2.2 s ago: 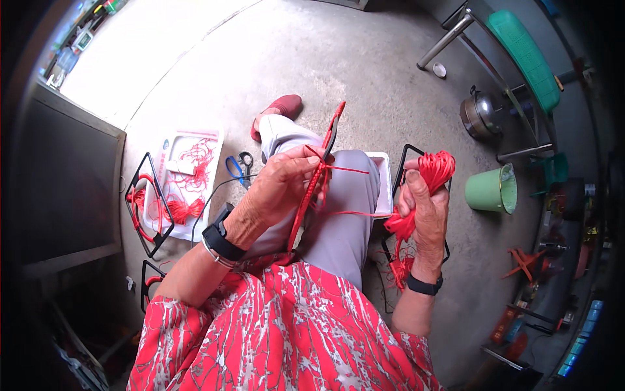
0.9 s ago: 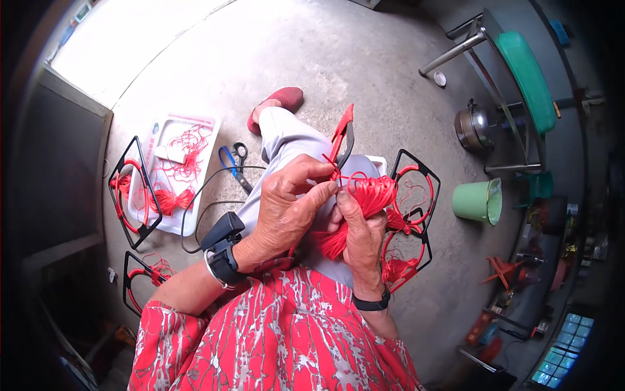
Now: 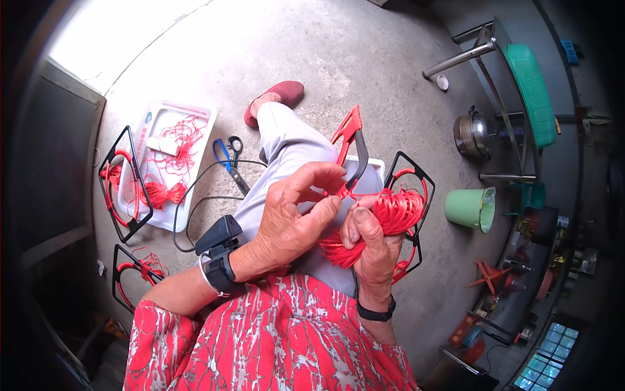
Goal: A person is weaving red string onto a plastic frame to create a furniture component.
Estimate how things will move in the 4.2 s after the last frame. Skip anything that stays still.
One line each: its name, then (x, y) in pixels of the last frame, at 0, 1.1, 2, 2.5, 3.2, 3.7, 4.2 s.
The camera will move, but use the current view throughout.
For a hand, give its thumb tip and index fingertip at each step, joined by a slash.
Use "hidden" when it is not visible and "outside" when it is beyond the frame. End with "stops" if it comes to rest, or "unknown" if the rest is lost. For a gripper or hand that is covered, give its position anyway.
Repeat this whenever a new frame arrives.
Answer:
bundle of red string: (379, 221) (381, 219) (380, 214) (376, 201) (374, 204) (377, 206) (372, 211)
left hand: (336, 200)/(339, 177) (346, 194)/(353, 186) (341, 190)/(352, 184) (340, 179)/(351, 173) (337, 178)/(349, 174) (333, 188)/(343, 179) (327, 177)/(336, 171)
right hand: (361, 210)/(357, 208) (361, 207)/(359, 202) (363, 200)/(362, 196) (366, 186)/(361, 191) (366, 190)/(360, 191) (354, 195)/(357, 190) (360, 196)/(350, 188)

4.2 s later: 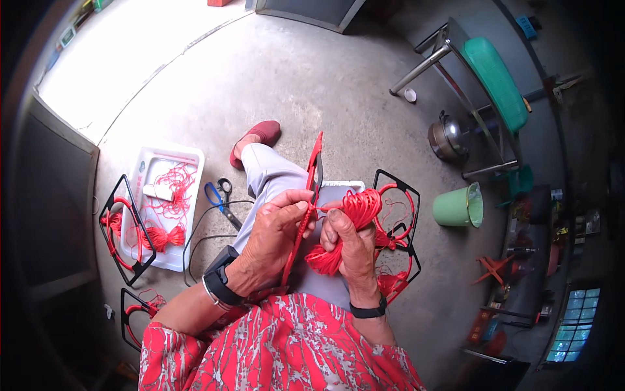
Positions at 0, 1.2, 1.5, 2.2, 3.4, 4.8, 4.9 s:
bundle of red string: (348, 225) (347, 221) (344, 221) (352, 224) (343, 223) (390, 248) (386, 243)
right hand: (335, 213)/(326, 208) (336, 207)/(330, 206) (332, 209)/(326, 208) (341, 213)/(335, 206) (323, 215)/(322, 214) (377, 236)/(376, 238) (372, 231)/(371, 230)

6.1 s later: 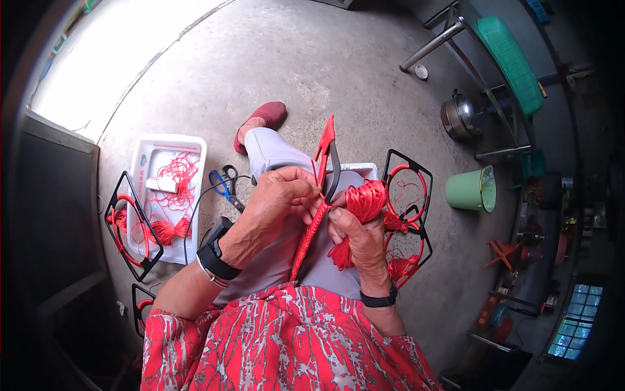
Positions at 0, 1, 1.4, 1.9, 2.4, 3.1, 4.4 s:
bundle of red string: (357, 215) (408, 229) (401, 200) (386, 183) (368, 196) (376, 208) (368, 208)
left hand: (312, 186)/(315, 189) (328, 210)/(334, 195) (325, 201)/(338, 198) (327, 200)/(339, 205) (319, 183)/(331, 177) (312, 161)/(315, 167) (322, 184)/(326, 184)
right hand: (335, 210)/(333, 206) (378, 226)/(386, 218) (373, 187)/(372, 182) (362, 171)/(360, 165) (340, 194)/(340, 190) (356, 199)/(353, 187) (345, 198)/(344, 192)

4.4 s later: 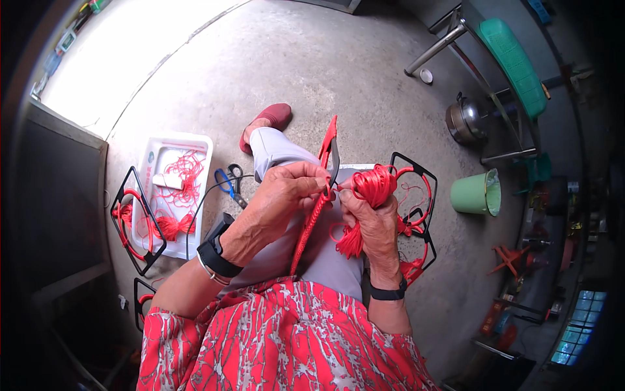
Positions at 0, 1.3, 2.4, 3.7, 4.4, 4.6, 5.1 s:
bundle of red string: (367, 203) (364, 205) (362, 202) (359, 208) (359, 211) (360, 211) (354, 206)
left hand: (322, 179)/(326, 179) (321, 195)/(325, 189) (318, 184)/(318, 185) (312, 173)/(312, 175) (308, 221)/(308, 213) (310, 225)/(315, 218) (300, 181)/(301, 178)
right hand: (345, 192)/(344, 188) (358, 180)/(355, 173) (354, 178)/(350, 172) (347, 187)/(343, 190) (343, 196)/(343, 192) (344, 196)/(343, 192) (343, 189)/(338, 184)

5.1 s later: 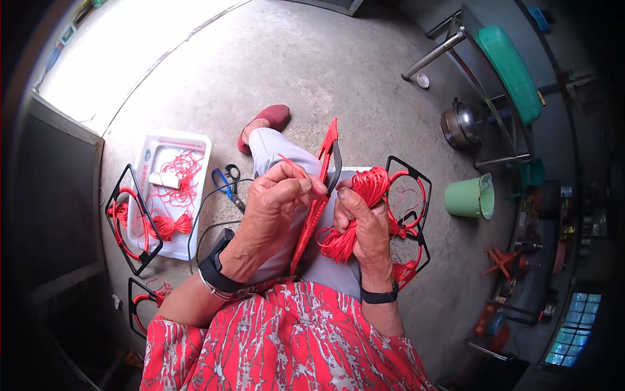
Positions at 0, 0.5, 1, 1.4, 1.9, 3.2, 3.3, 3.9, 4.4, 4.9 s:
black frame wrapped in red string: (320, 200) (323, 200) (323, 201) (323, 201) (320, 207) (325, 199) (325, 199) (327, 203) (328, 204) (334, 204)
bundle of red string: (356, 209) (361, 208) (358, 201) (365, 202) (369, 211) (364, 198) (364, 198) (366, 202) (373, 208) (374, 210)
left hand: (307, 183)/(308, 180) (322, 179)/(324, 173) (324, 179)/(328, 178) (326, 182)/(329, 180) (340, 205)/(339, 190) (334, 179)/(338, 178) (334, 179)/(339, 179) (335, 183)/(337, 186) (336, 185)/(340, 185) (335, 185)/(341, 178)
right hand: (347, 192)/(341, 187) (351, 188)/(347, 184) (347, 184)/(343, 171) (353, 185)/(350, 173) (352, 196)/(346, 193) (345, 190)/(348, 189) (344, 190)/(348, 188) (349, 192)/(349, 194) (357, 195)/(355, 200) (351, 200)/(357, 199)

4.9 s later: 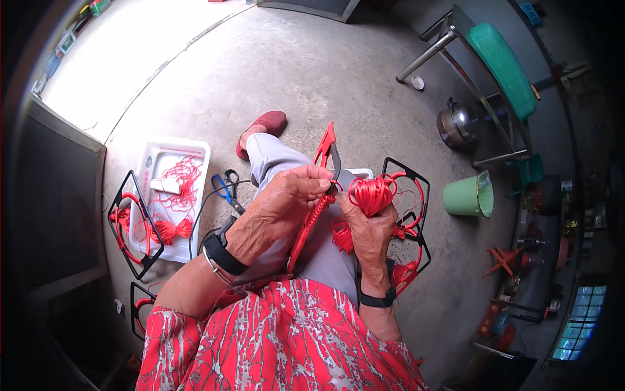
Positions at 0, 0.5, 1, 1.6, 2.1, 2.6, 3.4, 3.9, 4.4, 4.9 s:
black frame wrapped in red string: (323, 201) (326, 203) (329, 202) (328, 203) (333, 206) (334, 208) (333, 212) (313, 202) stops
bundle of red string: (364, 206) (360, 208) (368, 205) (360, 210) (372, 211) (376, 220) (368, 219) (396, 251) (451, 222) (386, 271)
left hand: (324, 182)/(330, 175) (328, 184)/(329, 177) (327, 185)/(333, 179) (327, 186)/(332, 178) (330, 194)/(340, 184) (333, 198)/(347, 186) (338, 197)/(350, 192) (317, 187)/(330, 182) stops
right hand: (340, 197)/(347, 196) (338, 199)/(348, 191) (344, 196)/(354, 188) (333, 208)/(347, 188) (349, 200)/(355, 197) (353, 213)/(358, 205) (349, 205)/(347, 204) (405, 228)/(396, 231) (491, 196)/(473, 203) (384, 253)/(382, 251)

